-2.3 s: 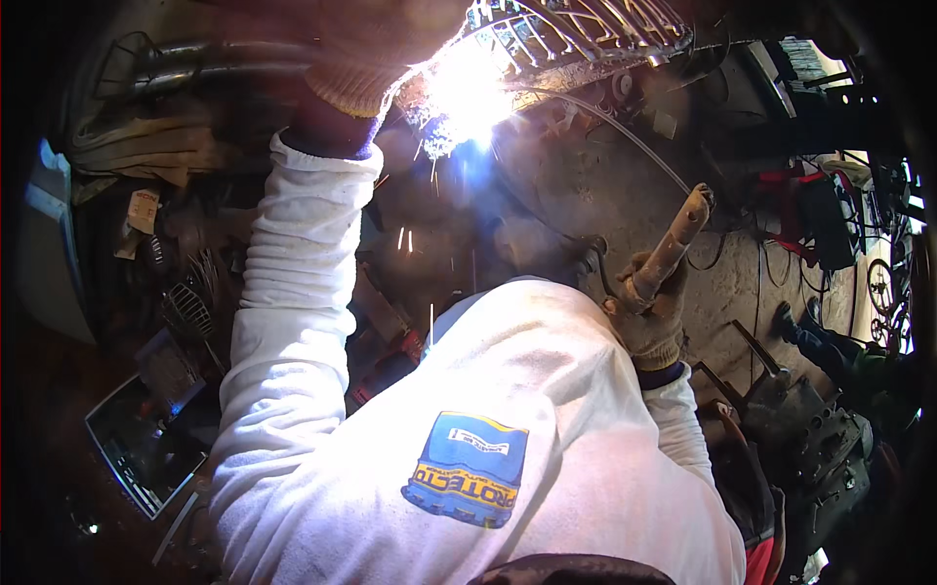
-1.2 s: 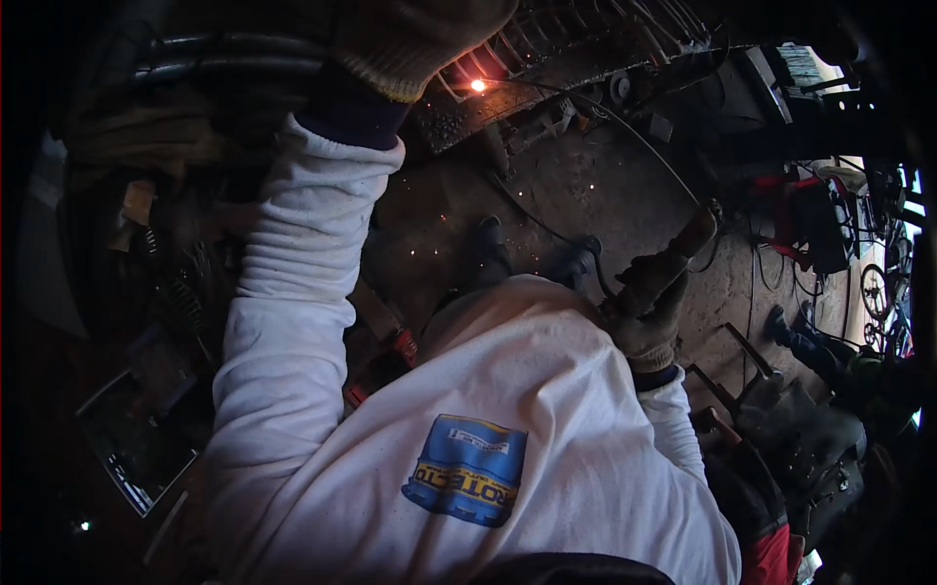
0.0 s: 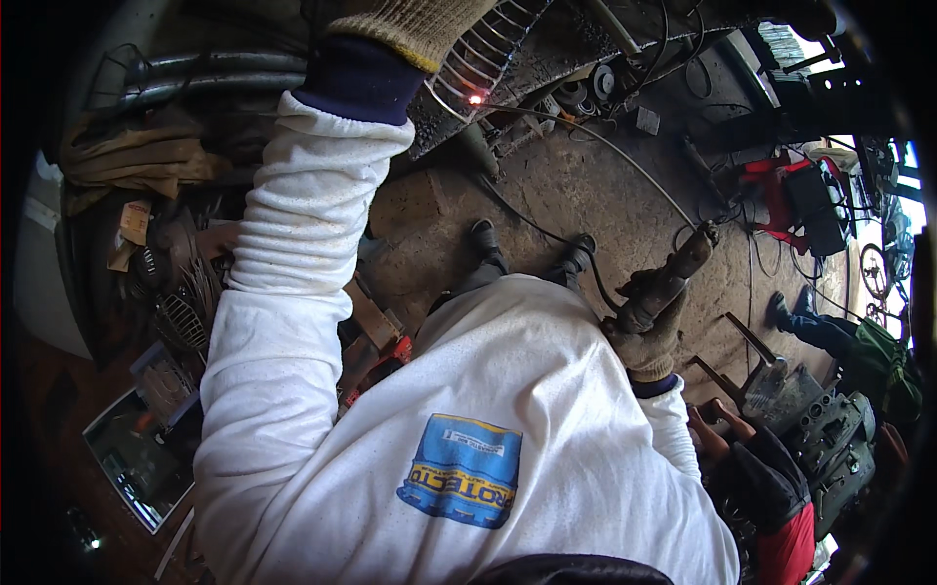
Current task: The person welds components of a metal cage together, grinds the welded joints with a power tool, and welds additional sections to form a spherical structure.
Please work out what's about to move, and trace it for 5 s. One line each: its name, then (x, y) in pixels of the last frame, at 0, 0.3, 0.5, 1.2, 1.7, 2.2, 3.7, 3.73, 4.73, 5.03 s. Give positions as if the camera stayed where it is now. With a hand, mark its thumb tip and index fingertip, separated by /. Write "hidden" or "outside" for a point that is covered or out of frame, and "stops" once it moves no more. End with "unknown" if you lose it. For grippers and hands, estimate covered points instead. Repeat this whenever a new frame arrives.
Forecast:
curved wire cage section: (490, 41) (491, 43) (502, 20) (463, 71) (483, 48) (502, 29) (441, 44) (434, 47) (442, 54) (448, 55)
welding electrode holder with rod and cable: (671, 275) (670, 273) (669, 274) (672, 278) (666, 266) (666, 269) (704, 285) (704, 284) (695, 303) (702, 314)
right hand: (602, 318)/(651, 270) (603, 318)/(650, 269) (603, 321)/(655, 267) (598, 306)/(654, 265) (608, 302)/(652, 260) (610, 311)/(644, 271) (636, 313)/(680, 276) (636, 312)/(682, 276) (627, 316)/(675, 291) (634, 317)/(687, 300)

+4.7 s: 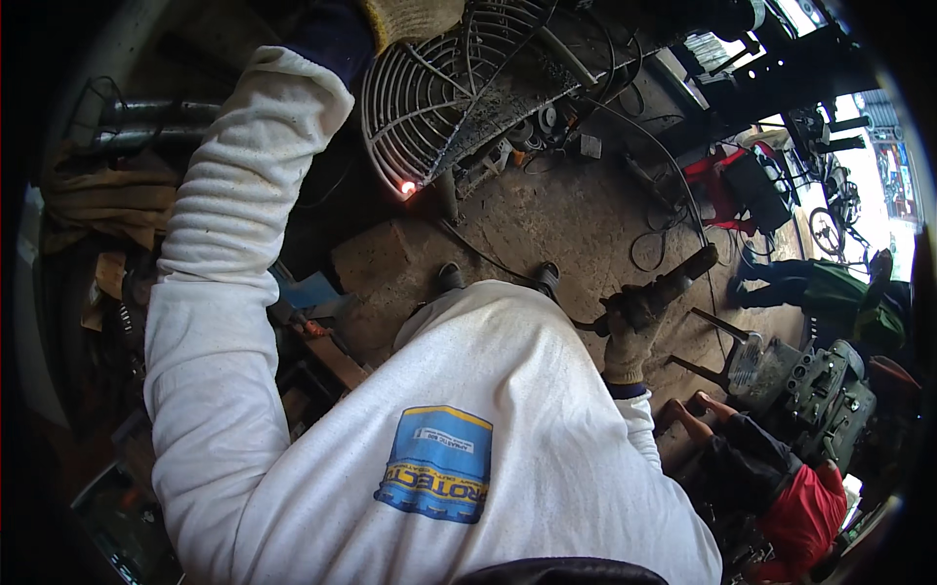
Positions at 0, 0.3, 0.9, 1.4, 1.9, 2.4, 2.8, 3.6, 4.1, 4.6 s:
curved wire cage section: (436, 95) (442, 96) (429, 87) (486, 71) (460, 75) (463, 84) (464, 90) (461, 75) (427, 102) (425, 92)
welding electrode holder with rod and cable: (674, 282) (681, 290) (838, 141) (794, 48) (768, 38) (762, 52) (760, 48) (757, 39) stops
left hand: outside outside (405, 11)/outside (438, 29)/(479, 13) (397, 33)/(442, 12) (400, 32)/(429, 12) (418, 36)/(423, 19) (416, 36)/(458, 8) (377, 48)/(416, 18) (387, 28)/(385, 14)
right hand: (614, 312)/(651, 282) (621, 311)/(662, 288) (815, 119)/(821, 123) (778, 36)/(784, 51) (747, 29)/(760, 38) (741, 48)/(766, 68) (656, 73)/(681, 59) (528, 3)/(526, 3) outside outside

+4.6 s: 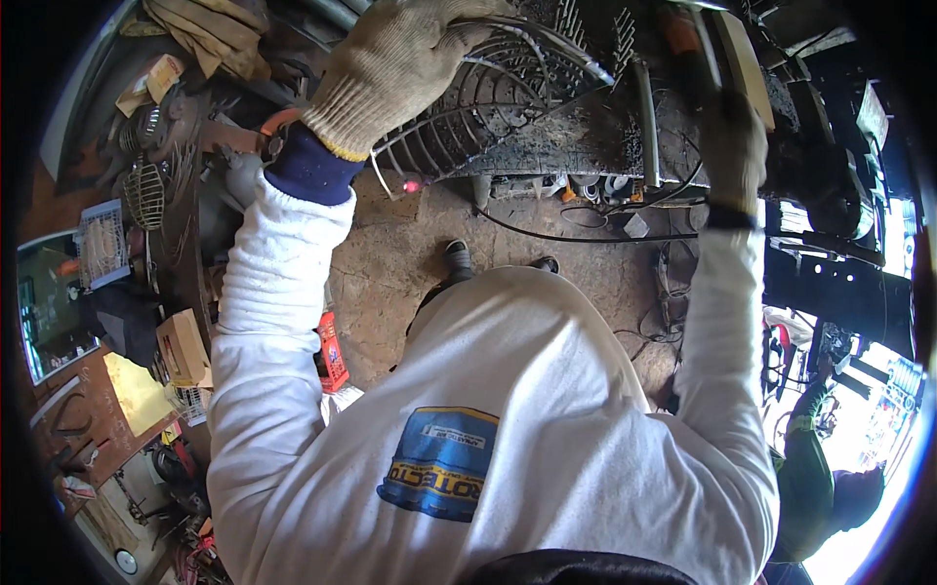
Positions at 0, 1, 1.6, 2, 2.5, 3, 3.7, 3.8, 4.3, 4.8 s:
curved wire cage section: (483, 99) (513, 115) (559, 92) (550, 100) (523, 104) (512, 103) stops
metal chipping hammer: (709, 56) (516, 184) (515, 185) (561, 179) (557, 174) (597, 172) (592, 180) (548, 172) (591, 179) (580, 179)
left hand: (485, 21)/(496, 6) (521, 35)/(556, 10) (546, 42)/(571, 15) (541, 37)/(567, 16) (548, 21)/(567, 7) (549, 23)/(561, 14) stops
right hand: (709, 93)/(716, 91) (521, 239)/(532, 210) (514, 243)/(528, 213) (536, 240)/(549, 217) (544, 230)/(545, 208) (558, 227)/(546, 209) (559, 227)/(553, 208) (547, 228)/(542, 211) (550, 233)/(554, 217) (546, 232)/(545, 218)

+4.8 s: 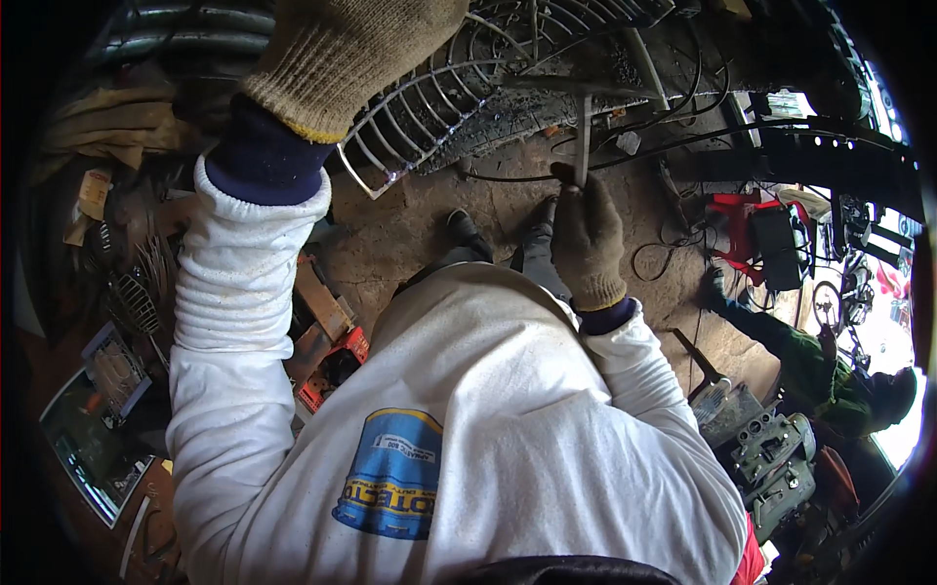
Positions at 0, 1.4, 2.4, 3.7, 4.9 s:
metal chipping hammer: (583, 123) (550, 130) (580, 132) (603, 117) (597, 110)
right hand: (562, 191)/(554, 174) (556, 191)/(542, 181) (558, 196)/(569, 172) (577, 176)/(573, 154) (572, 171)/(580, 152)

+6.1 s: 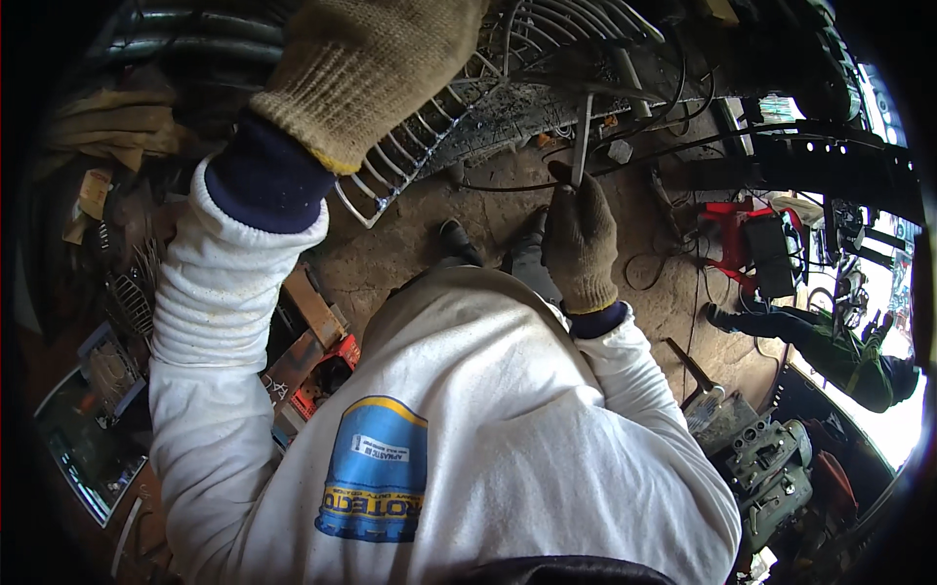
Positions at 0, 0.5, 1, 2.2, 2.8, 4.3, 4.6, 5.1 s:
curved wire cage section: (490, 70) (474, 79) (474, 83) (424, 92) stops
metal chipping hammer: (583, 123) (548, 142) (552, 139) (529, 150) (517, 153) (524, 145) (532, 140) (527, 148)
right hand: (557, 188)/(549, 169) (547, 205)/(539, 185) (538, 213)/(535, 197) (546, 207)/(544, 185) (529, 203)/(526, 192) (531, 206)/(530, 185) (534, 203)/(532, 187) (540, 200)/(537, 181)

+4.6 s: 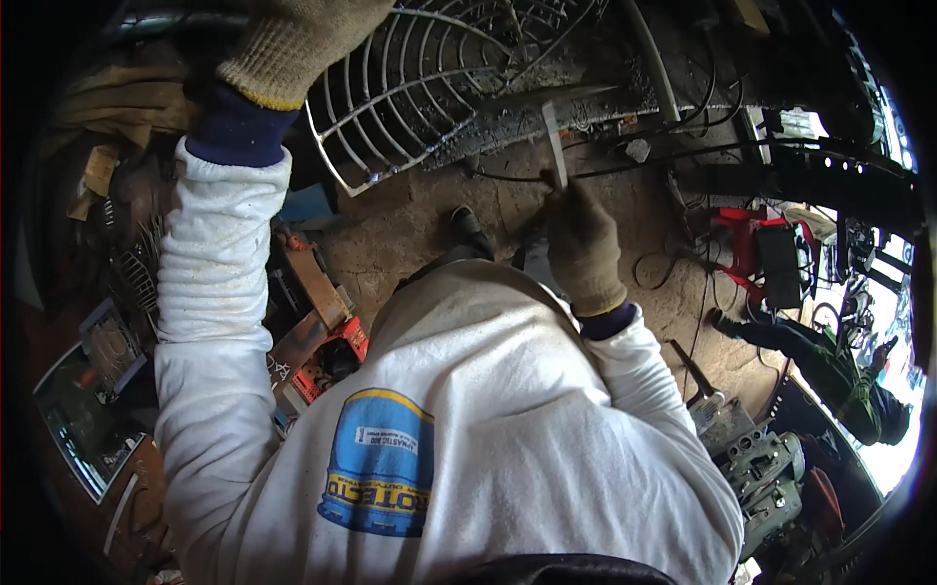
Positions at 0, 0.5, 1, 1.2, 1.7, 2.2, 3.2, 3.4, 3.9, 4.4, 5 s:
curved wire cage section: (442, 76) (447, 74) (460, 79) (481, 75) (520, 81) (514, 81) (402, 77) (418, 84) (454, 66) (525, 72) (509, 62)
metal chipping hammer: (553, 132) (548, 139) (577, 166) (568, 146) (581, 143) (528, 144) (629, 148) (626, 148) (617, 144) (518, 156) (544, 141)
right hand: (553, 196)/(550, 179) (559, 194)/(556, 174) (551, 219)/(554, 185) (553, 219)/(555, 188) (564, 215)/(568, 185) (534, 211)/(540, 178) (612, 203)/(605, 180) (611, 202)/(601, 180) (613, 213)/(594, 183) (537, 227)/(536, 182) (544, 216)/(548, 173)

